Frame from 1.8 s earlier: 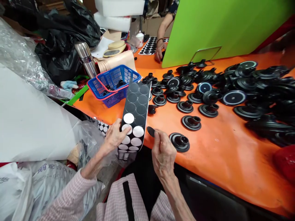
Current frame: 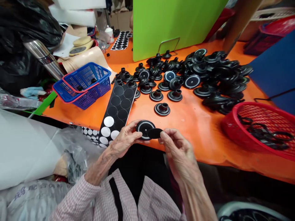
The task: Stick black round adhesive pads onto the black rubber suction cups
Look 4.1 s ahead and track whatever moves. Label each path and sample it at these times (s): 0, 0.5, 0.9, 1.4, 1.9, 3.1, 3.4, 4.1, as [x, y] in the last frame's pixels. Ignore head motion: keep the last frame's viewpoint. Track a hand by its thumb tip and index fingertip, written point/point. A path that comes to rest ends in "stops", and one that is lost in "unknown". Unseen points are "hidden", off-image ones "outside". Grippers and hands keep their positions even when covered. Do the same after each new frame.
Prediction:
black rubber suction cup: [145, 130] [145, 131] [145, 131] [143, 131] [132, 126] hidden hidden hidden
black round adhesive pad: [155, 133] [146, 132] [145, 132] [143, 131] [132, 127] hidden hidden hidden
black round adhesive pad: [119, 124] [119, 124] [119, 124] [119, 124] hidden [121, 123] [128, 120] [150, 124]
left hand: [146, 133]/[148, 122] [145, 136]/[148, 122] [145, 137]/[148, 124] [144, 131]/[145, 123] [129, 123]/[131, 116] [109, 113]/[111, 112] [109, 113]/[109, 114] [143, 120]/[146, 120]
right hand: [161, 132]/[161, 135] [155, 131]/[152, 134] [153, 131]/[152, 134] [152, 132]/[151, 135] [134, 122]/[139, 127] [117, 128]/[119, 121] [131, 122]/[128, 122] [157, 126]/[156, 129]

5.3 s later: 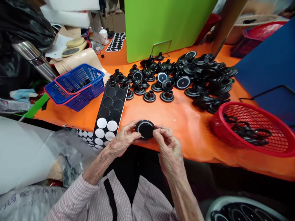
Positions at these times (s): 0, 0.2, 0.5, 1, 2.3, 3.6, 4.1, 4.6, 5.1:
black rubber suction cup: [145, 130] [145, 130] [145, 130] [144, 130] [60, 71] hidden hidden hidden hidden
black rubber suction cup: [149, 96] [149, 96] [149, 96] [149, 96] [149, 96] [149, 96] [149, 96] [158, 100] [142, 127]
black round adhesive pad: [146, 130] [146, 130] [146, 130] [144, 131] [52, 68] hidden hidden hidden hidden
black round adhesive pad: [115, 115] [115, 115] [115, 115] [115, 115] [115, 115] [117, 120] [142, 118] [169, 130] [158, 135]
left hand: [146, 134]/[149, 121] [145, 135]/[149, 122] [145, 136]/[149, 123] [145, 132]/[147, 123] [60, 78]/[60, 70] [105, 116]/[103, 122] [133, 113]/[136, 114] [158, 97]/[160, 95] [143, 127]/[146, 123]
right hand: [155, 130]/[153, 135] [154, 130]/[151, 134] [153, 130]/[151, 135] [151, 130]/[151, 134] [96, 84]/[105, 84] [121, 123]/[117, 122] [148, 118]/[147, 123] [175, 133]/[171, 135] [165, 136]/[166, 136]

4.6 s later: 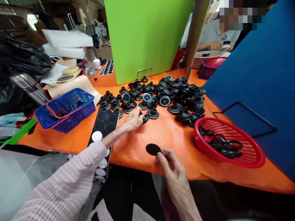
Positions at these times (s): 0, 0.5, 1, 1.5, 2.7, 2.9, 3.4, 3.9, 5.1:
sheet of black round adhesive pads: [100, 145] [100, 145] [100, 145] [100, 145] [100, 145] [100, 145] [101, 151] [100, 152] [98, 148]
black rubber suction cup: [145, 118] [130, 146] [129, 155] [129, 155] [120, 153] [98, 130] hidden hidden hidden
black round adhesive pad: [153, 149] [143, 155] [128, 156] [126, 156] [116, 154] [92, 130] hidden hidden hidden
black round adhesive pad: hidden [107, 139] [107, 139] [107, 139] [107, 139] [107, 139] [107, 140] [109, 141] [149, 139]
left hand: [143, 117]/[145, 115] [128, 148]/[132, 144] [126, 163]/[130, 149] [125, 162]/[129, 150] [113, 153]/[119, 145] [87, 125]/[95, 120] [98, 141]/[98, 136] [99, 138]/[100, 139] [134, 125]/[136, 124]
right hand: [157, 152]/[156, 154] [147, 157]/[150, 156] [135, 156]/[134, 161] [133, 156]/[133, 161] [120, 152]/[124, 153] [90, 125]/[97, 130] [105, 143]/[105, 137] [103, 146]/[106, 140] [155, 138]/[153, 142]

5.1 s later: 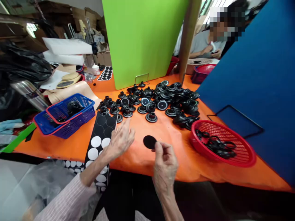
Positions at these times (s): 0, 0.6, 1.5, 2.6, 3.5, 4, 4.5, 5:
sheet of black round adhesive pads: [99, 152] [99, 152] [99, 152] [99, 152] [99, 152] [103, 155] [105, 155] [103, 153]
black rubber suction cup: [151, 117] [154, 128] [138, 162] [136, 159] [67, 107] hidden hidden hidden
black round adhesive pad: [150, 142] [166, 161] [138, 163] [135, 160] hidden hidden hidden hidden
black round adhesive pad: [99, 131] [99, 131] [99, 131] [99, 131] [99, 131] [104, 133] [116, 132] [119, 143]
left hand: [135, 130]/[137, 128] [152, 123]/[153, 126] [137, 169]/[139, 154] [135, 162]/[136, 152] [68, 110]/[68, 109] [101, 138]/[103, 138] [102, 136]/[103, 135] [116, 142]/[115, 149]
right hand: [156, 142]/[154, 145] [174, 163]/[171, 160] [145, 162]/[144, 167] [142, 161]/[142, 165] [85, 103]/[89, 106] [103, 138]/[106, 131] [117, 133]/[115, 135] [119, 148]/[118, 143]

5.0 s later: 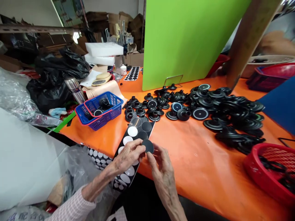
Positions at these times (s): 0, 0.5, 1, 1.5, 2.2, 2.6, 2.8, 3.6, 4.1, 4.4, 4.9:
sheet of black round adhesive pads: [129, 151] [129, 151] [129, 151] [129, 151] [129, 151] [129, 151] [129, 151] [129, 151] [129, 151] [128, 156] [129, 158]
black rubber suction cup: [130, 116] [130, 116] [128, 114] [141, 150] [148, 161] [148, 161] [147, 161] [134, 153] hidden hidden hidden
black round adhesive pad: [147, 147] [168, 142] [162, 156] [158, 164] [149, 161] [148, 161] [147, 161] [135, 153] hidden hidden hidden
left hand: [145, 146]/[144, 152] [130, 115]/[132, 113] [126, 116]/[128, 112] [140, 150]/[141, 146] [148, 167]/[150, 152] [150, 168]/[152, 154] [148, 163]/[151, 152] [132, 151]/[135, 143] [111, 132]/[110, 129] [133, 140]/[132, 143] [136, 141]/[135, 144]
right hand: [148, 153]/[146, 147] [176, 144]/[172, 147] [168, 157]/[166, 156] [165, 164]/[165, 167] [158, 162]/[154, 166] [157, 161]/[154, 165] [156, 162]/[155, 166] [137, 149]/[140, 156] [135, 134]/[135, 131] [137, 152]/[138, 144] [141, 141]/[139, 142]

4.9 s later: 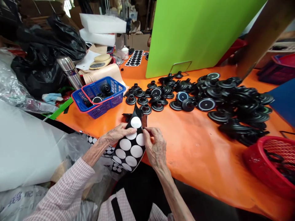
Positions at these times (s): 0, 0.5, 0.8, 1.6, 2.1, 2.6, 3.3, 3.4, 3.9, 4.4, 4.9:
sheet of black round adhesive pads: [131, 147] [135, 146] [137, 153] stops
black rubber suction cup: [128, 117] [128, 117] [128, 117] [124, 119] [140, 142] [144, 143] [143, 143] [143, 143] [143, 142] stops
black round adhesive pad: [144, 125] [159, 130] [146, 138] [135, 134] [153, 143] [145, 143] [144, 143] stops
left hand: [140, 131]/[138, 134] [143, 131]/[141, 125] [142, 131]/[139, 142] [123, 114]/[121, 115] [141, 143]/[139, 135] [143, 148]/[144, 134] [143, 149]/[145, 134] [143, 148]/[145, 134] [142, 143]/[144, 134] [142, 140]/[141, 136] [140, 137]/[140, 134]
right hand: [144, 131]/[142, 131] [171, 131]/[167, 137] [151, 142]/[146, 140] [140, 134]/[140, 137] [160, 144]/[160, 146] [153, 142]/[151, 146] [151, 142]/[150, 147] [151, 142]/[150, 146] [149, 144]/[146, 145] [147, 145]/[142, 143] [148, 138]/[146, 141]

